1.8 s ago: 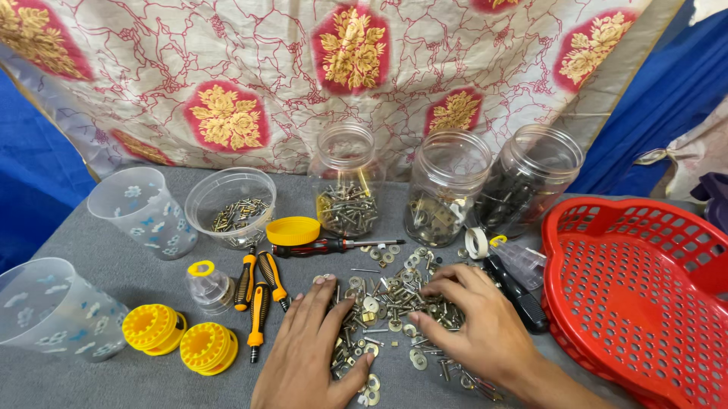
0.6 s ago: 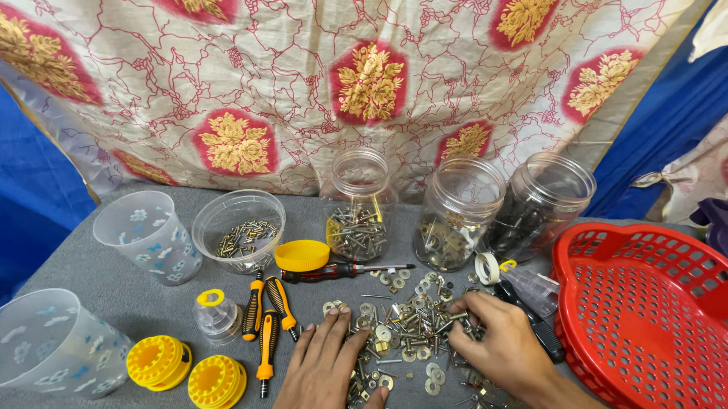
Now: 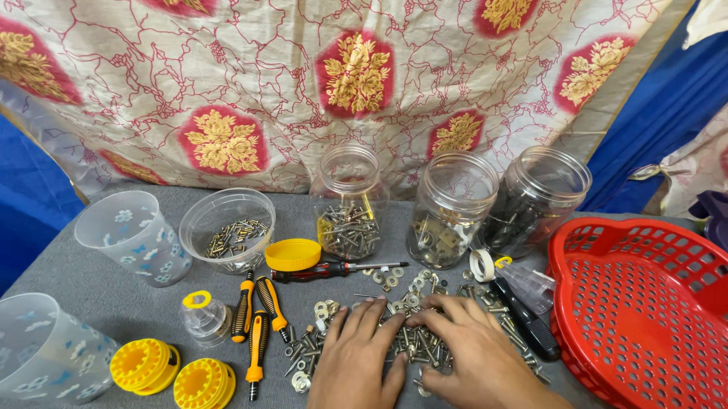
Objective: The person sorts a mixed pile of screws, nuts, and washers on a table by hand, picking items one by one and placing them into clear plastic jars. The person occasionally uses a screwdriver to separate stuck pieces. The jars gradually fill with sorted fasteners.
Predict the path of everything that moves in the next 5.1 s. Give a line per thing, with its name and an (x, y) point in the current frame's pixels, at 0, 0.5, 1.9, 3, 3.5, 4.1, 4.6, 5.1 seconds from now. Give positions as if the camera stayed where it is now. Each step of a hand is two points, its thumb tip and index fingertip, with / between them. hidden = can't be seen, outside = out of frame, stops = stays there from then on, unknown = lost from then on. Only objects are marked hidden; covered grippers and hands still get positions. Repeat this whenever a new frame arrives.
pile of mixed screws, nuts and washers: (414, 339) (414, 343) (424, 344) (418, 358) (423, 348) (404, 368) (412, 393) (412, 393)
left hand: (403, 360)/(396, 311) (398, 349)/(397, 325) (370, 336)/(377, 316) (342, 164)/(332, 148) (314, 219)/(306, 196) (311, 374)/(297, 337) (313, 369)/(303, 354) (303, 334)/(288, 328)
right hand: (426, 372)/(413, 317) (428, 330)/(422, 305) (437, 302)/(426, 289) (378, 172)/(379, 156) (334, 361)/(313, 328) (336, 359)/(320, 334) (339, 362)/(341, 340) (322, 334)/(327, 318)

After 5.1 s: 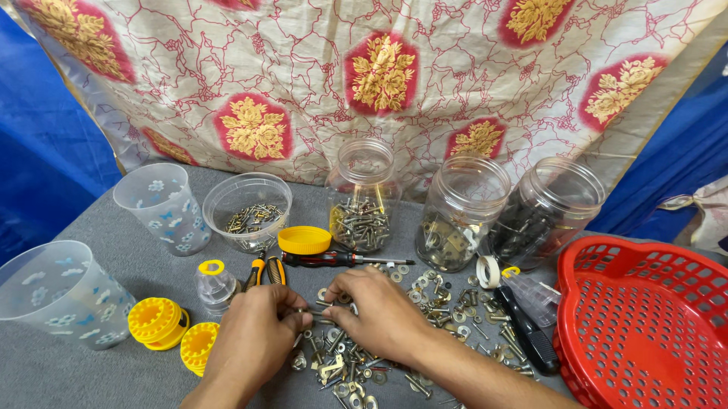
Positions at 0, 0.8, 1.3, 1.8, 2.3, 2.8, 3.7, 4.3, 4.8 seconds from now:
short metal screw: (311, 312) (319, 295) (326, 281) (338, 137) hidden hidden hidden hidden hidden
short metal bolt: (324, 303) (344, 299) (361, 285) (382, 163) (387, 80) hidden hidden hidden hidden
left hand: (310, 314)/(297, 307) (326, 296)/(313, 287) (341, 286)/(329, 279) (352, 142)/(341, 138) (352, 140)/(340, 124) (305, 253)/(302, 241) (323, 358)/(326, 330) (317, 352)/(327, 335) (325, 355)/(322, 339)
right hand: (328, 315)/(333, 301) (355, 309)/(356, 298) (366, 294)/(368, 285) (390, 168)/(394, 159) (385, 94)/(393, 85) (385, 223)/(386, 215) (345, 331)/(337, 323) (354, 340)/(345, 330) (353, 327)/(348, 321)

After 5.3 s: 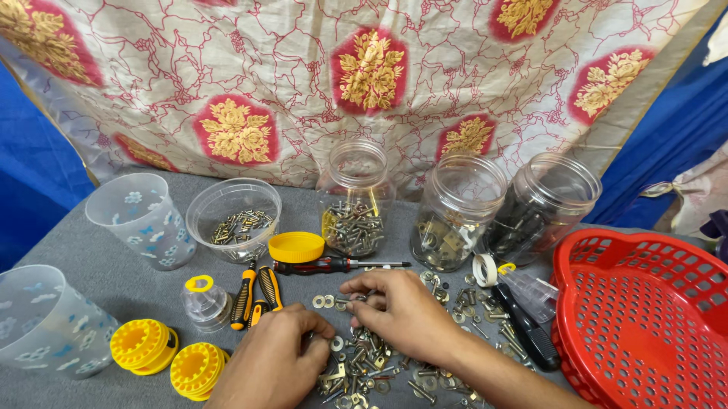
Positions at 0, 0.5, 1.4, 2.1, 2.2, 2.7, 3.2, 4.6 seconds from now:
pile of mixed screws, nuts and washers: (400, 366) (400, 366) (400, 366) (400, 366) (400, 366) (405, 338) (410, 343) (410, 322)
silver bolt: (324, 338) (321, 316) (339, 164) hidden hidden hidden hidden hidden
few long metal screws: (345, 301) (369, 313) (399, 184) (353, 161) hidden hidden hidden hidden
left hand: (323, 338)/(327, 324) (332, 322)/(330, 302) (335, 180)/(326, 170) (320, 159)/(283, 126) (313, 180)/(274, 146) (407, 380)/(397, 302) (395, 351)/(390, 327) (363, 323)/(367, 308)
right hand: (354, 309)/(347, 294) (359, 293)/(353, 298) (382, 174)/(391, 177) (352, 132)/(372, 125) (364, 149)/(378, 142) (407, 367)/(403, 305) (414, 351)/(411, 329) (445, 390)/(445, 379)

